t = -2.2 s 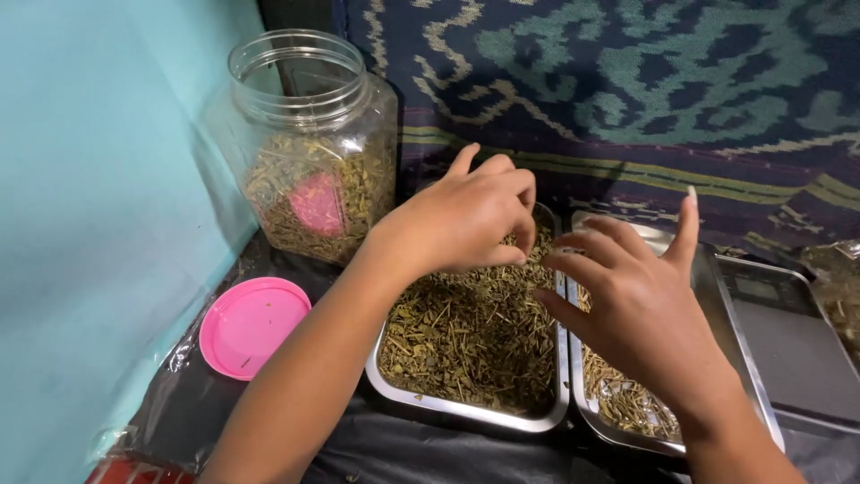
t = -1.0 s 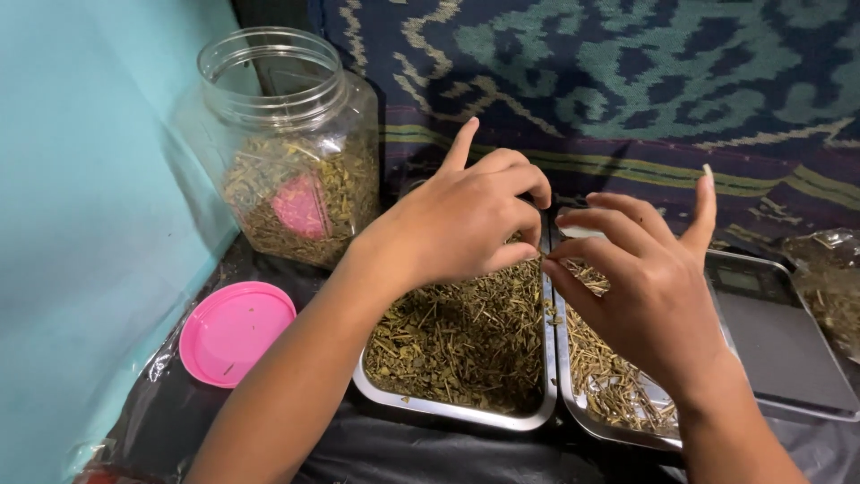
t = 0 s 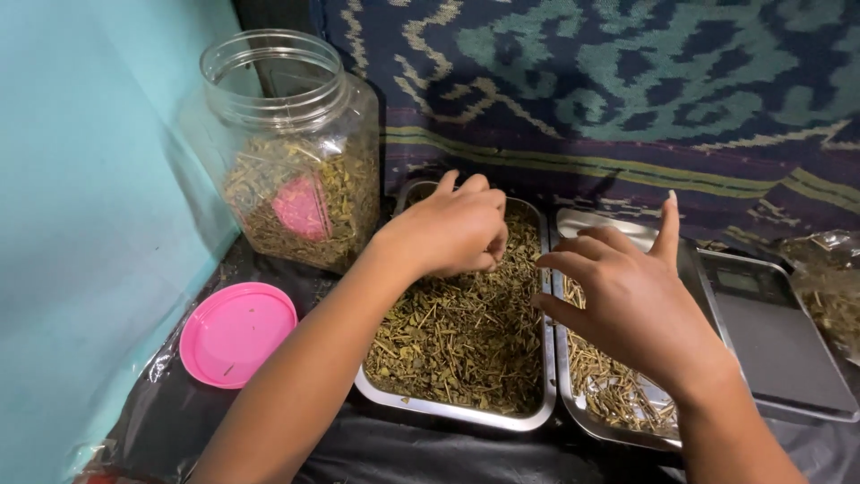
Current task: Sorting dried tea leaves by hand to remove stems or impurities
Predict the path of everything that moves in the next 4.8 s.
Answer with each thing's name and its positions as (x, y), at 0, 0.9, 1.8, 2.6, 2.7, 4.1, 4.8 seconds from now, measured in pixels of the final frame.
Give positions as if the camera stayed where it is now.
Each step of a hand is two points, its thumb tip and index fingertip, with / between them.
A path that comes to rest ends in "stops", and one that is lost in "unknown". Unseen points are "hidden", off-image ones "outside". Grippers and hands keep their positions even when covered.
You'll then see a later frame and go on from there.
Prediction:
left hand: (493, 271)/(484, 269) (545, 260)/(546, 245) (546, 263)/(544, 248) (552, 269)/(548, 257) (552, 277)/(548, 258) (278, 45)/(273, 36) (501, 226)/(503, 188)
right hand: (537, 306)/(544, 267) (543, 266)/(554, 256) (542, 274)/(548, 264) (547, 279)/(553, 269) (546, 276)/(555, 271) (525, 334)/(522, 287) (501, 343)/(494, 312)

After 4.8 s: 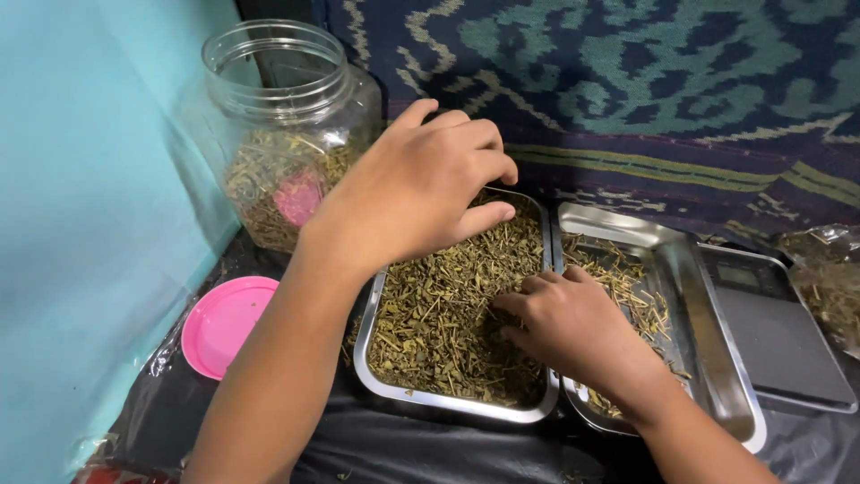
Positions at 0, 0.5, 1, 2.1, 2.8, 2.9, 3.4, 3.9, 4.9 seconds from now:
left hand: (506, 218)/(508, 181) (507, 219)/(511, 182) (525, 281)/(518, 249) (538, 285)/(514, 274) (542, 286)/(528, 270) (542, 286)/(530, 271) (541, 288)/(532, 271) (539, 291)/(532, 274) (536, 278)/(513, 277)
right hand: (505, 336)/(497, 306) (500, 334)/(509, 328) (528, 276)/(542, 267) (542, 277)/(556, 273) (550, 279)/(566, 277) (550, 281)/(567, 278) (544, 282)/(564, 281) (545, 284)/(568, 283) (553, 283)/(569, 277)

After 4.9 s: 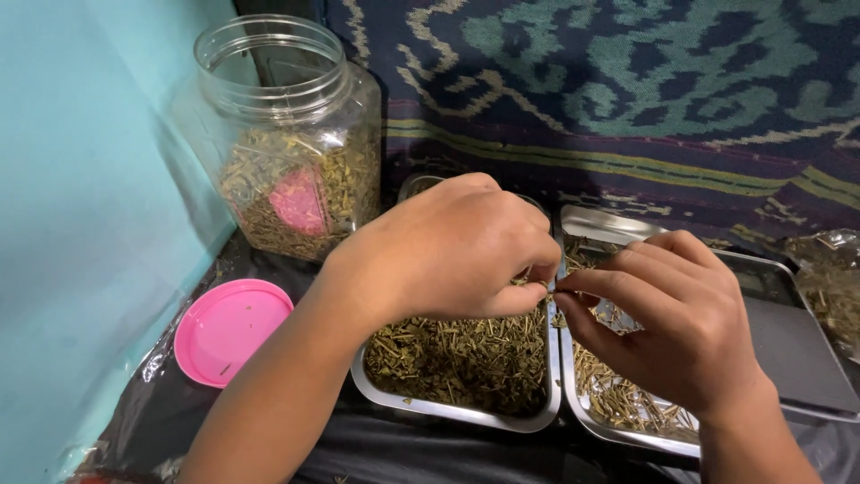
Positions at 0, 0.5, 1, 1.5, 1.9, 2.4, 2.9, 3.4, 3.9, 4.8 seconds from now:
dried tea sprig with leaf: (551, 288) (551, 290) (548, 288) (579, 264) (584, 271) (573, 286) (614, 284) (673, 284) (702, 289) hidden
left hand: (541, 289)/(516, 287) (545, 292)/(530, 288) (542, 293)/(517, 288) (537, 295)/(525, 294) (567, 299)/(546, 280) (567, 286)/(557, 278) (509, 217)/(496, 219) (549, 284)/(528, 278) (626, 316)/(620, 290) (550, 343)/(555, 303)
right hand: (558, 294)/(574, 288) (551, 296)/(565, 293) (551, 295)/(571, 292) (582, 263)/(604, 267) (592, 273)/(605, 272) (578, 291)/(593, 284) (620, 284)/(632, 285) (679, 284)/(696, 286) (713, 290)/(725, 293) (594, 322)/(584, 266)

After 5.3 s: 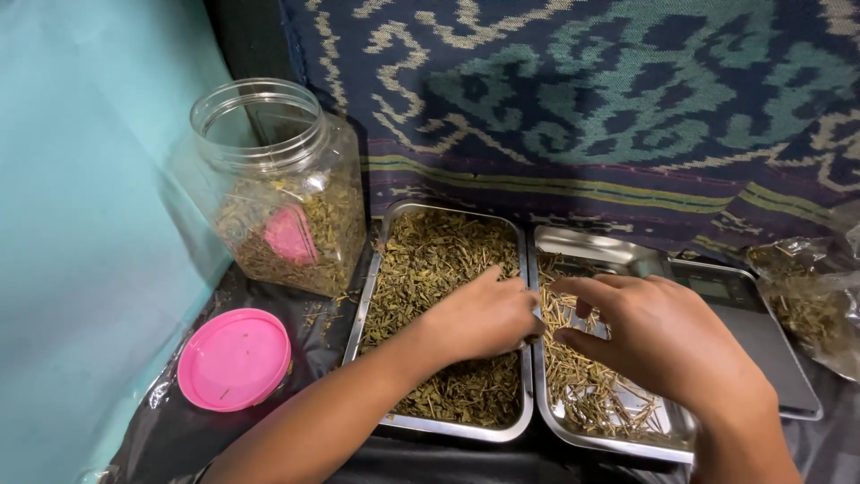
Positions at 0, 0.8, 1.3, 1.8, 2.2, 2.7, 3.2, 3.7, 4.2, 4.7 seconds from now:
small green tea leaf fragment: (532, 337) hidden hidden hidden hidden (305, 126) (258, 101) hidden hidden hidden
left hand: (518, 339)/(537, 338) (506, 321)/(501, 337) (516, 316)/(510, 314) (498, 275)/(497, 272) (470, 249)/(479, 238) (302, 120)/(306, 125) (253, 102)/(262, 106) (450, 258)/(449, 227) (471, 318)/(439, 314) (436, 282)/(442, 311)
right hand: (562, 340)/(552, 284) (558, 346)/(547, 285) (557, 340)/(544, 286) (546, 336)/(540, 292) (547, 336)/(539, 295) (544, 337)/(537, 295) (548, 342)/(541, 299) (538, 350)/(530, 304) (543, 353)/(533, 303) (543, 353)/(538, 302)

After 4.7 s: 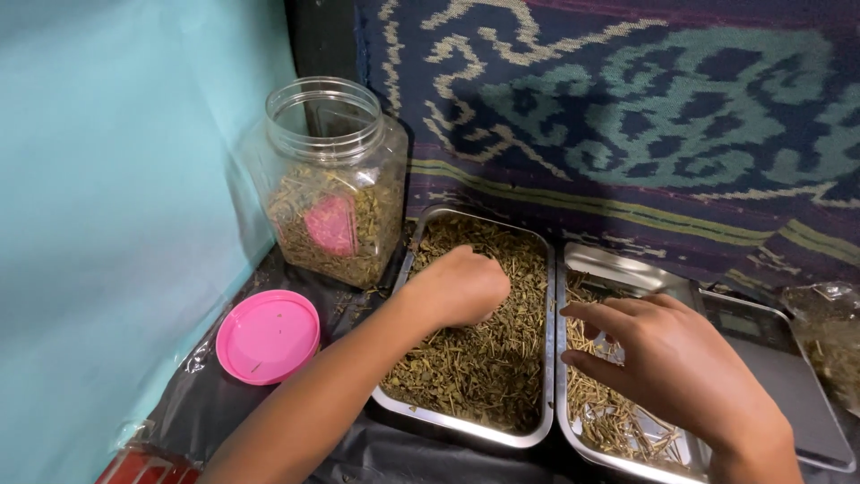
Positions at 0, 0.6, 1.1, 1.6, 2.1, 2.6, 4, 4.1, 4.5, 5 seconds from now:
dried tea sprig with leaf: hidden (524, 310) (544, 323) (528, 313) (440, 213) (326, 83) hidden hidden hidden hidden
left hand: (465, 284)/(469, 313) (517, 307)/(503, 312) (535, 327)/(527, 321) (524, 317)/(505, 316) (511, 258)/(496, 274) (314, 83)/(316, 95) (467, 312)/(474, 284) (468, 317)/(448, 307) (467, 303)/(463, 313) (510, 305)/(503, 317)
right hand: (568, 363)/(566, 314) (565, 353)/(563, 312) (555, 336)/(561, 328) (557, 334)/(561, 321) (546, 344)/(556, 318) (545, 351)/(553, 321) (541, 354)/(551, 327) (543, 355)/(551, 326) (551, 355)/(557, 321) (541, 358)/(546, 318)

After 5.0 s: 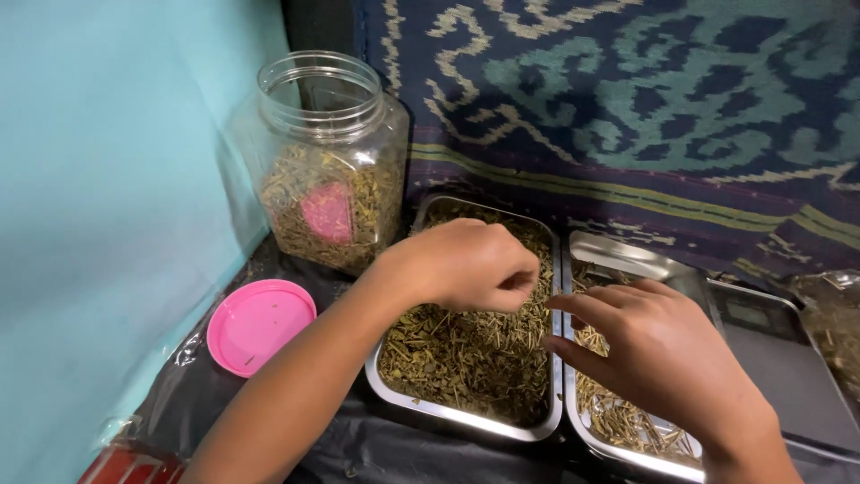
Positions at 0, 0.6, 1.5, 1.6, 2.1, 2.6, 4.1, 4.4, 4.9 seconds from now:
left hand: (516, 291)/(509, 304) (541, 315)/(552, 322) (551, 313)/(546, 310) (553, 323)/(547, 310) (492, 306)/(474, 291) (471, 289)/(455, 291) (537, 295)/(539, 292) (542, 295)/(541, 288) (548, 305)/(548, 286)
right hand: (548, 347)/(553, 306) (550, 339)/(565, 326) (560, 321)/(580, 328) (560, 319)/(579, 329) (549, 336)/(554, 304) (547, 347)/(552, 312) (547, 301)/(553, 301) (540, 307)/(556, 297) (556, 301)/(564, 292)

